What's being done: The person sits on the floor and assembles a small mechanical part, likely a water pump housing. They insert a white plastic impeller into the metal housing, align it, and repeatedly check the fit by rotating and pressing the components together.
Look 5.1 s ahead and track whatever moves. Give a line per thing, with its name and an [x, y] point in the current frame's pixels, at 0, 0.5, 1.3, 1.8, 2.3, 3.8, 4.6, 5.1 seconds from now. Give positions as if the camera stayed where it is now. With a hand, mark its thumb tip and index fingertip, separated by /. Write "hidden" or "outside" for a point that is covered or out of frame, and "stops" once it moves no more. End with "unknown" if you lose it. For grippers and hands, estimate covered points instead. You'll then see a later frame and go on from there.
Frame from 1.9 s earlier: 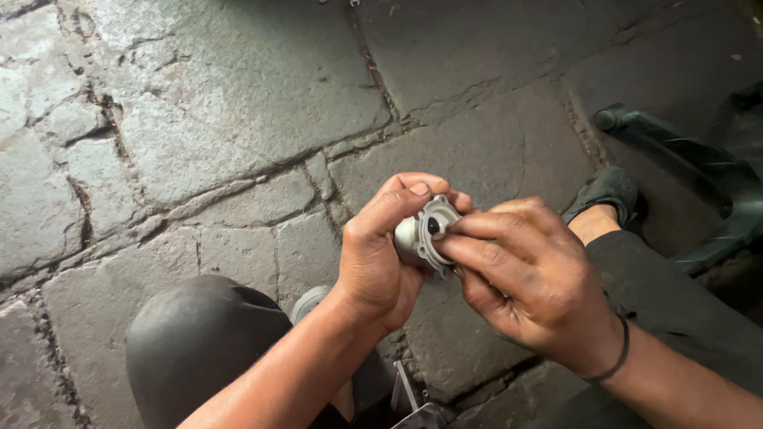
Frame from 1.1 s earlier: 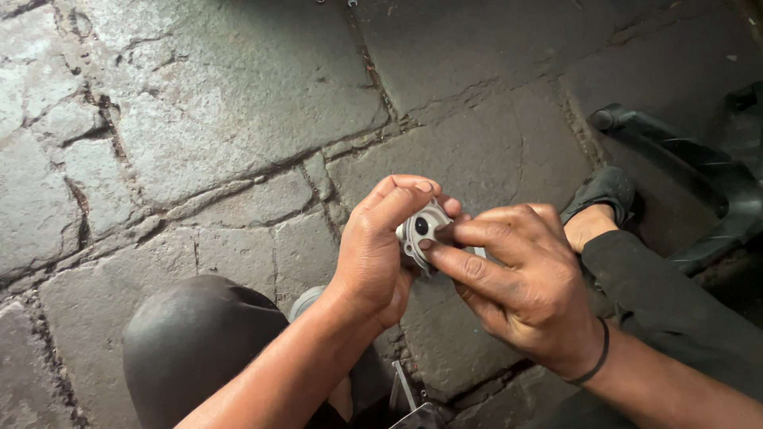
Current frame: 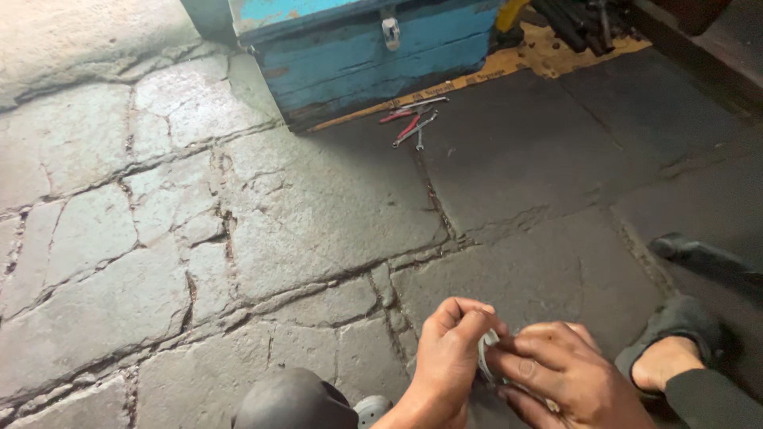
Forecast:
metal pump housing: [488, 355] [482, 344] [475, 346] [478, 338] [474, 337] [482, 356] [504, 345] [498, 341]
white plastic impeller insert: hidden [491, 336] [497, 349] [501, 324] [487, 329] [500, 338] [517, 329] [512, 325]
left hand: [486, 314]/[490, 313] [484, 302]/[486, 304] [481, 297]/[488, 303] [469, 284]/[484, 296] [465, 287]/[480, 297] [416, 253]/[474, 313] [432, 236]/[484, 300] [422, 229]/[480, 296]
right hand: [508, 395]/[491, 355] [496, 388]/[490, 343] [505, 394]/[500, 348] [519, 341]/[509, 323] [501, 353]/[497, 336] [478, 384]/[507, 348] [497, 376]/[548, 331] [493, 377]/[558, 338]

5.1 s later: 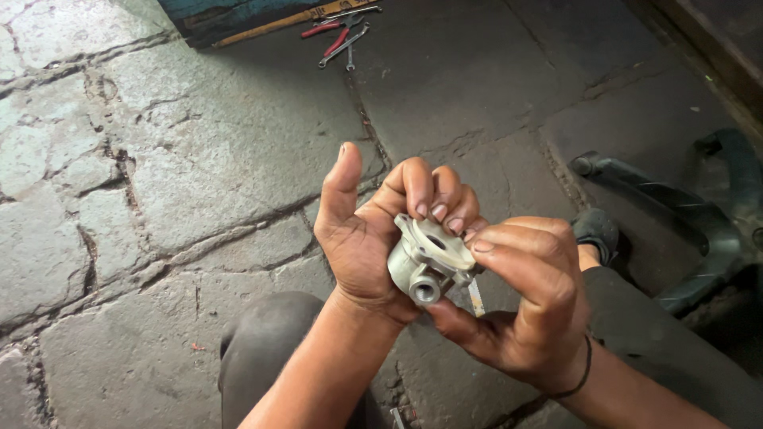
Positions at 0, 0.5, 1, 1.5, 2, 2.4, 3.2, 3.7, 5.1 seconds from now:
metal pump housing: [426, 262] [423, 253] [425, 248] [432, 264] [428, 260] [435, 250] [428, 255] [426, 252] [428, 245]
white plastic impeller insert: [440, 243] [433, 231] [435, 226] [441, 245] [437, 240] [439, 249] [429, 260] [426, 252] [430, 244]
left hand: [338, 145]/[406, 216] [349, 148]/[406, 209] [342, 145]/[397, 211] [362, 147]/[408, 220] [382, 147]/[412, 210] [427, 212]/[450, 233] [431, 232]/[450, 225] [411, 215]/[441, 214] [404, 230]/[437, 214]
right hand: [422, 300]/[487, 250] [418, 290]/[470, 241] [425, 276]/[473, 230] [427, 286]/[477, 250] [424, 301]/[465, 255] [443, 281]/[455, 254] [444, 246]/[429, 222] [448, 233]/[419, 224] [457, 231]/[421, 218]

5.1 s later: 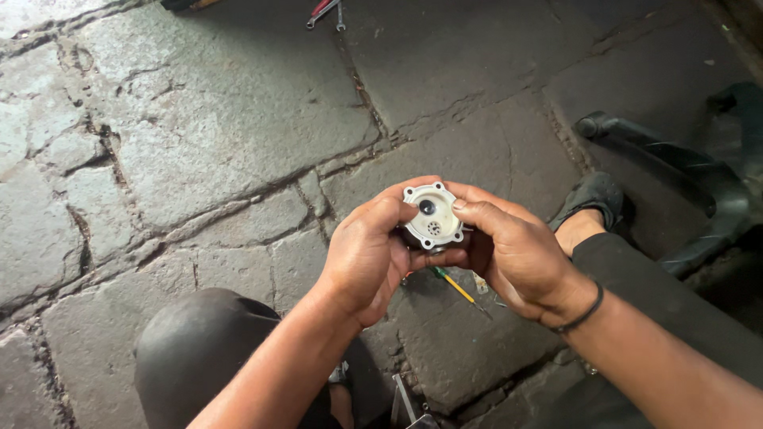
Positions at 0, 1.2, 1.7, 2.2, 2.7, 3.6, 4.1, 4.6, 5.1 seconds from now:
metal pump housing: [432, 218] [429, 225] [447, 223] [445, 282] [458, 295] [432, 249] [430, 250] [427, 245] [392, 234]
white plastic impeller insert: [433, 217] [429, 225] hidden hidden hidden hidden hidden hidden [410, 232]
left hand: [406, 204]/[440, 185] [405, 210]/[439, 190] [455, 209]/[453, 195] [436, 239]/[444, 237] [462, 259]/[427, 156] [420, 167]/[456, 176] [434, 195]/[450, 172] [441, 198]/[458, 164] [374, 205]/[392, 116]
right hand: [462, 202]/[423, 189] [463, 218]/[434, 196] [480, 125]/[424, 155] [481, 166]/[410, 169] [487, 240]/[408, 149] [475, 134]/[411, 202] [466, 128]/[398, 207] [476, 115]/[389, 183] [456, 179]/[431, 167]

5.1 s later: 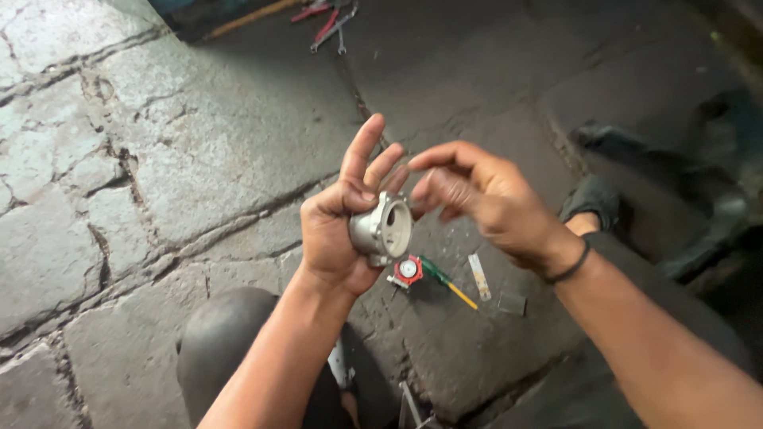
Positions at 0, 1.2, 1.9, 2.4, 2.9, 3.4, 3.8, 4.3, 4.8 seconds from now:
metal pump housing: [379, 229] [432, 185] [422, 159] [441, 161] [430, 162] [432, 173] [432, 174] [424, 176] [412, 190]
white plastic impeller insert: [396, 226] [432, 185] [427, 158] [441, 161] [430, 163] [436, 176] [445, 173] [440, 175] [484, 180]
left hand: [360, 199]/[377, 120] [411, 164]/[430, 157] [412, 147]/[430, 141] [415, 150]/[441, 134] [397, 154]/[423, 141] [420, 160]/[436, 133] [435, 172]/[443, 145] [414, 162]/[426, 137] [400, 159]/[408, 158]
right hand: [436, 175]/[415, 166] [457, 170]/[425, 152] [447, 143]/[420, 136] [471, 155]/[435, 126] [462, 158]/[426, 133] [452, 159]/[459, 145] [454, 161]/[467, 150] [452, 160]/[466, 154] [477, 178]/[477, 152]

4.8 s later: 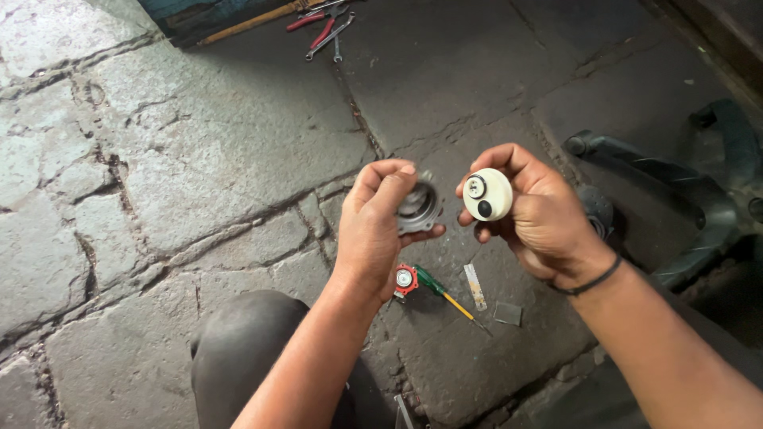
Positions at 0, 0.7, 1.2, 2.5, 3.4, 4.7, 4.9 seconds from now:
metal pump housing: [416, 204] [426, 217] [421, 212] [411, 226] [423, 247] [444, 217] [438, 219]
white plastic impeller insert: [488, 194] [475, 211] [461, 205] [445, 215] [485, 244] [523, 233] [507, 234]
black rubber O-ring: [476, 187] [462, 205] [450, 202] [440, 228] [443, 206] [501, 185] [502, 184]
left hand: [404, 174]/[412, 172] [454, 212]/[450, 189] [446, 201]/[437, 189] [434, 232]/[424, 218] [438, 203]/[431, 205] [435, 205]/[453, 183] [431, 197]/[445, 188]
right hand: [481, 193]/[480, 167] [465, 208]/[465, 192] [481, 180]/[447, 198] [454, 207]/[432, 210] [457, 208]/[455, 210] [524, 185]/[507, 195] [523, 185]/[512, 191]

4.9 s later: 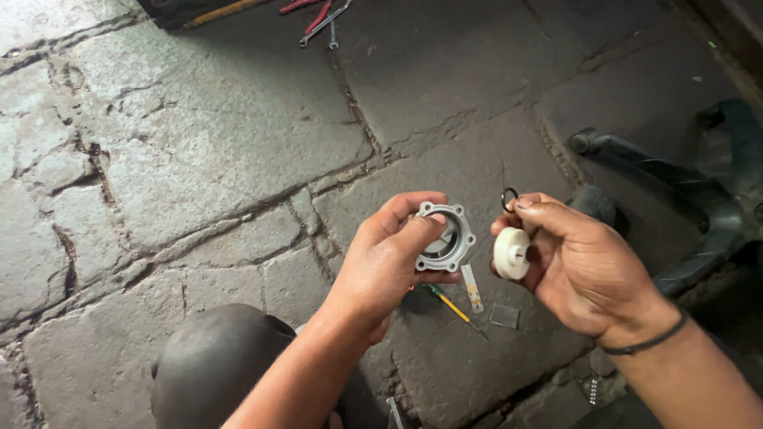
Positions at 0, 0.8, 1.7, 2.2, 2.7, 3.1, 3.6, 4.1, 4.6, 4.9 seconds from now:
metal pump housing: [441, 237] [438, 237] [440, 219] [443, 216] [451, 223] [446, 221] [441, 223] [439, 226] [469, 208] [405, 176]
white plastic impeller insert: [513, 253] [473, 233] [452, 217] [447, 215] [451, 223] [447, 221] [449, 225] [447, 227] [454, 226] [458, 226]
black rubber O-ring: [509, 199] [517, 197] [451, 278] [484, 269] [552, 206] hidden hidden hidden hidden hidden
left hand: [435, 215]/[448, 202] [457, 256]/[454, 213] [455, 240]/[439, 187] [435, 222]/[437, 182] [428, 219]/[451, 189] [408, 203]/[447, 184] [416, 206]/[444, 189] [412, 210]/[440, 192] [467, 261]/[500, 218] [404, 187]/[405, 158]
right hand: [532, 202]/[520, 208] [533, 199]/[517, 205] [465, 280]/[463, 265] [499, 268]/[502, 260] [557, 210]/[562, 213] [512, 236]/[496, 227] [452, 243]/[449, 208] [445, 245]/[446, 211] [460, 195]/[426, 201] [477, 198]/[430, 204]

